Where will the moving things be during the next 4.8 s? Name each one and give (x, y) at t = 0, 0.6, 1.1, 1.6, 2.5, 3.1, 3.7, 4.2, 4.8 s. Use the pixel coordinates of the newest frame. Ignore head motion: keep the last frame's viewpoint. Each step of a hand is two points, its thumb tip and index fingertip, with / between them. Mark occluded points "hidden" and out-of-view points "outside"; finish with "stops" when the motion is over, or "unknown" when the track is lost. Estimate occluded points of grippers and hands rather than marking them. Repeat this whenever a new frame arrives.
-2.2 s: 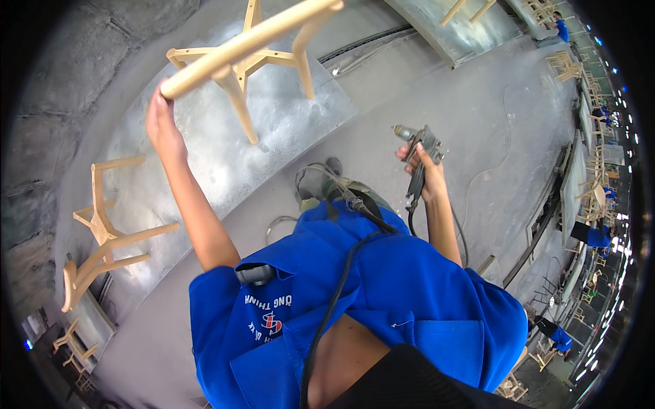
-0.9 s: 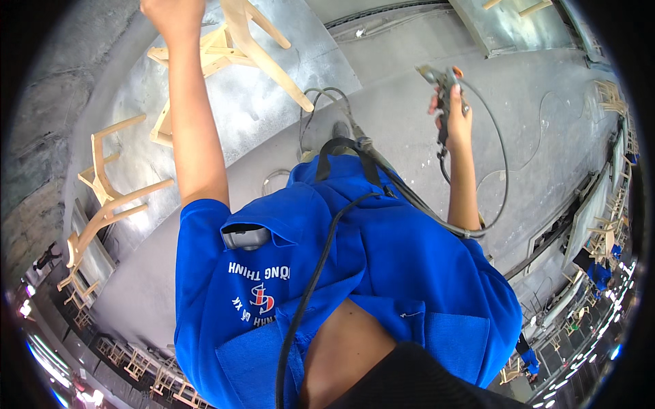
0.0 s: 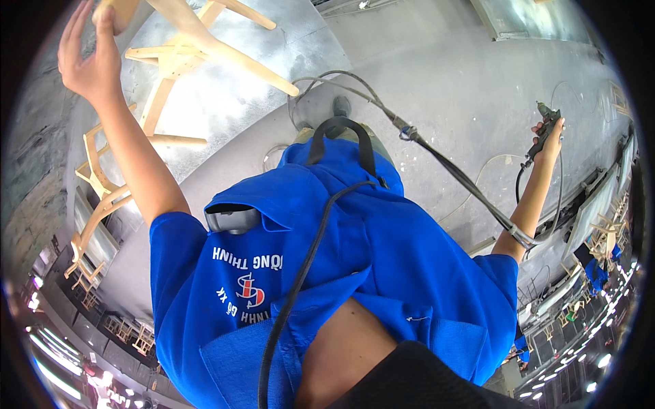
light wooden chair frame: (186, 53) (186, 54) (213, 29) (198, 37) stops
metal spray gun with hose: (547, 122) (480, 137) (403, 57) (441, 24) (369, 41) (314, 1) outside (356, 60) (318, 90)
right hand: (561, 119)/(544, 117) (498, 131)/(477, 131) (418, 43)/(395, 56) (468, 32)/(412, 32) (368, 25)/(363, 42) outside outside (349, 53)/(350, 67) (309, 98)/(312, 104)

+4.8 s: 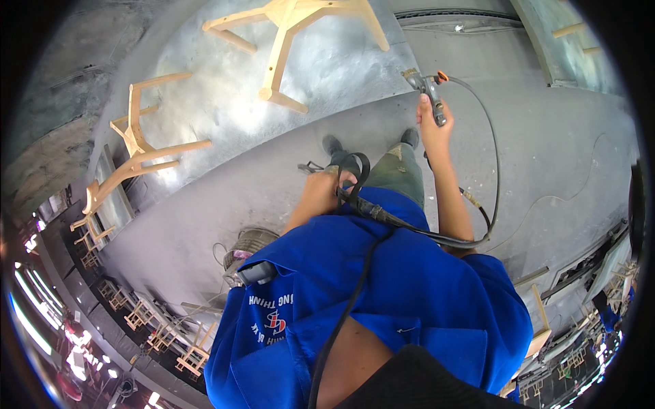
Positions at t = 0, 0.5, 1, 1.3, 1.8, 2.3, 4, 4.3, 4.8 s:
light wooden chair frame: (293, 12) (293, 12) (293, 12) (293, 12) (293, 12) (293, 11) (272, 8) (275, 4) (277, 3)
metal spray gun with hose: (429, 92) (352, 133) (344, 103) (311, 67) (347, 104) (424, 170) (511, 112) (537, 125) (494, 103)
left hand: (358, 189)/(350, 180) (313, 194)/(314, 185) (295, 184)/(293, 179) (286, 185)/(282, 180) (291, 187)/(290, 176) (286, 77)/(283, 82) (323, 42)/(320, 61) (314, 36)/(314, 58) (307, 41)/(313, 58)
right hand: (420, 96)/(418, 104) (360, 121)/(346, 136) (361, 90)/(337, 103) (331, 57)/(301, 68) (365, 95)/(342, 104) (453, 169)/(419, 161) (527, 101)/(506, 111) (550, 113)/(533, 121) (504, 92)/(489, 106)

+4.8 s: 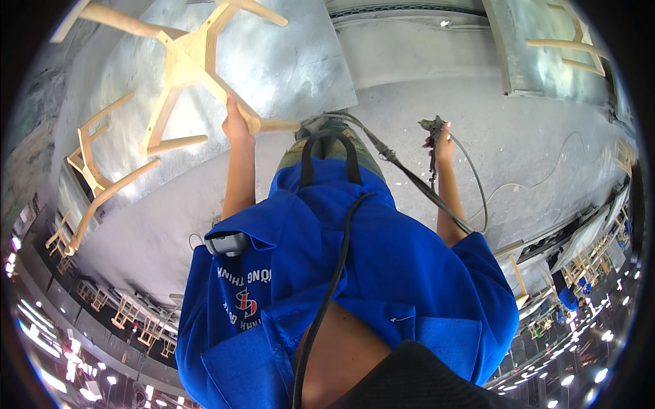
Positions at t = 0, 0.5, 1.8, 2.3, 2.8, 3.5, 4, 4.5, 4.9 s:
light wooden chair frame: (190, 59) (200, 60) (219, 44) (220, 46) (222, 44) (216, 44) (176, 42) (169, 37) (161, 35)
metal spray gun with hose: (434, 132) (412, 118) (195, 90) (38, 139) (131, 103) (323, 100) (315, 26) (327, 43) (346, 85)
left hand: (228, 95)/(239, 101) (250, 84)/(264, 92) (209, 130)/(191, 116) (208, 126)/(191, 115) (208, 126)/(191, 115) (196, 136)/(190, 124) (149, 127)/(131, 126) (134, 130)/(118, 130) (122, 114)/(110, 111)
right hand: (448, 123)/(429, 132) (430, 108)/(405, 116) (207, 68)/(189, 84) (37, 166)/(63, 126) (103, 143)/(155, 86) (350, 103)/(314, 90) (350, 16)/(304, 25) (348, 31)/(323, 45) (378, 73)/(340, 75)

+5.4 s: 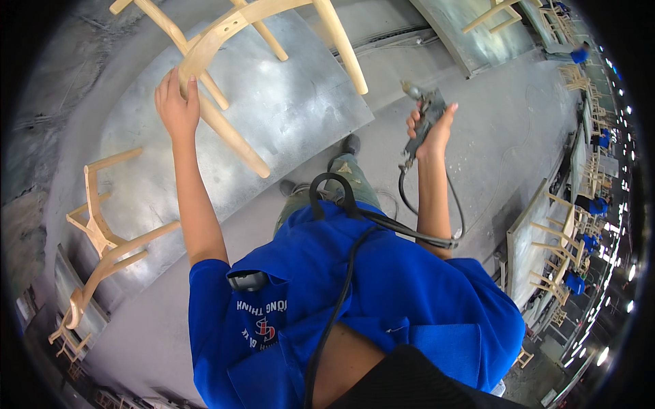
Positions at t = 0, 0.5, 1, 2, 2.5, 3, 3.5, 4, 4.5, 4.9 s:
light wooden chair frame: (217, 37) (223, 37) (228, 43) (214, 114) (187, 63) (210, 34) (219, 57) (225, 63) (238, 67) (244, 52)
metal spray gun with hose: (428, 109) (414, 104) (366, 115) (322, 164) (226, 89) (264, 78) (145, 101) (93, 38) (325, 20) (396, 62)
left hand: (193, 77)/(178, 68) (191, 91)/(180, 79) (182, 105)/(184, 91) (173, 70)/(170, 67) (154, 53)/(153, 53) (169, 64)/(170, 56) (215, 97)/(204, 88) (235, 118)/(211, 106) (263, 142)/(240, 133) (244, 140)/(219, 130)
right hand: (459, 104)/(420, 105) (434, 106)/(404, 107) (396, 102)/(356, 118) (323, 173)/(326, 160) (222, 105)/(238, 90) (259, 71)/(270, 83) (136, 117)/(157, 91) (82, 77)/(95, 28) (320, 16)/(328, 35) (406, 54)/(394, 75)

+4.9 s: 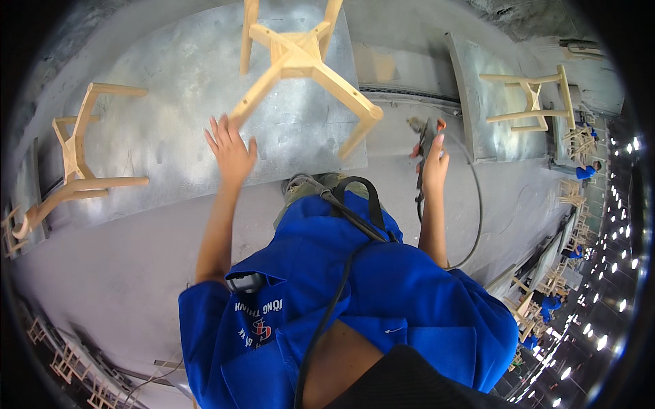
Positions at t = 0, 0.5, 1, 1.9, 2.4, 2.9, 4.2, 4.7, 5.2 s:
light wooden chair frame: (296, 54) (463, 77) stops
light wooden chair frame: (533, 99) (533, 99) (533, 99) (533, 99) (533, 99) (533, 99) (533, 99) (535, 115) (551, 131)
metal spray gun with hose: (427, 137) (458, 133) (401, 156) (343, 163) (399, 201) (419, 258) hidden (485, 254) (522, 215)
left hand: (252, 138)/(234, 118) (326, 176)/(326, 164) (344, 218)/(350, 209) (296, 232)/(303, 215) (294, 229)/(287, 222) (345, 182)/(339, 180) (528, 107)/(523, 94) (547, 111)/(545, 106) (562, 147)/(563, 144)
right hand: (440, 135)/(418, 147) (482, 139)/(446, 125) (417, 144)/(395, 153) (358, 149)/(339, 162) (397, 196)/(392, 197) (417, 253)/(415, 255) (471, 245)/(466, 245) (488, 248)/(484, 250) (524, 212)/(519, 213)

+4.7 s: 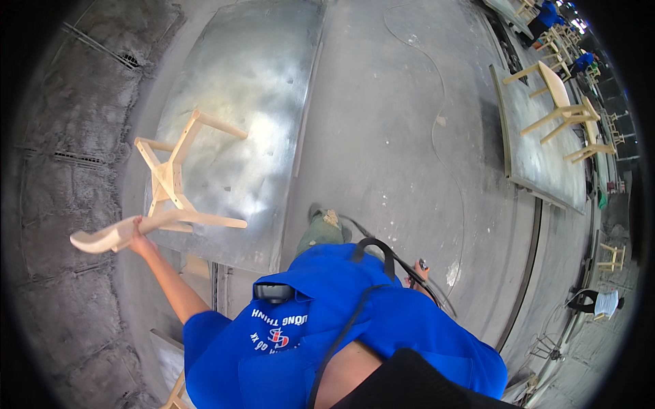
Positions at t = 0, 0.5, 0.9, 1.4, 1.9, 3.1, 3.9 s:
light wooden chair frame: (167, 181) (187, 115) (224, 67) (227, 33) (227, 28) (209, 36) (186, 75)
metal spray gun with hose: (420, 270) (393, 147) (394, 94) (350, 19) (329, 27) (291, 16) (220, 55)
left hand: (133, 217)/(131, 218) (205, 80)/(197, 79) (273, 20)/(266, 20) outside (229, 34)/(211, 50) (169, 37)/(161, 57) (221, 69)/(221, 75)
right hand: (415, 259)/(415, 264) (386, 142)/(387, 153) (390, 81)/(386, 96) (350, 12)/(348, 25) (326, 27)/(328, 34) (292, 8)/(291, 20) (220, 49)/(221, 56)

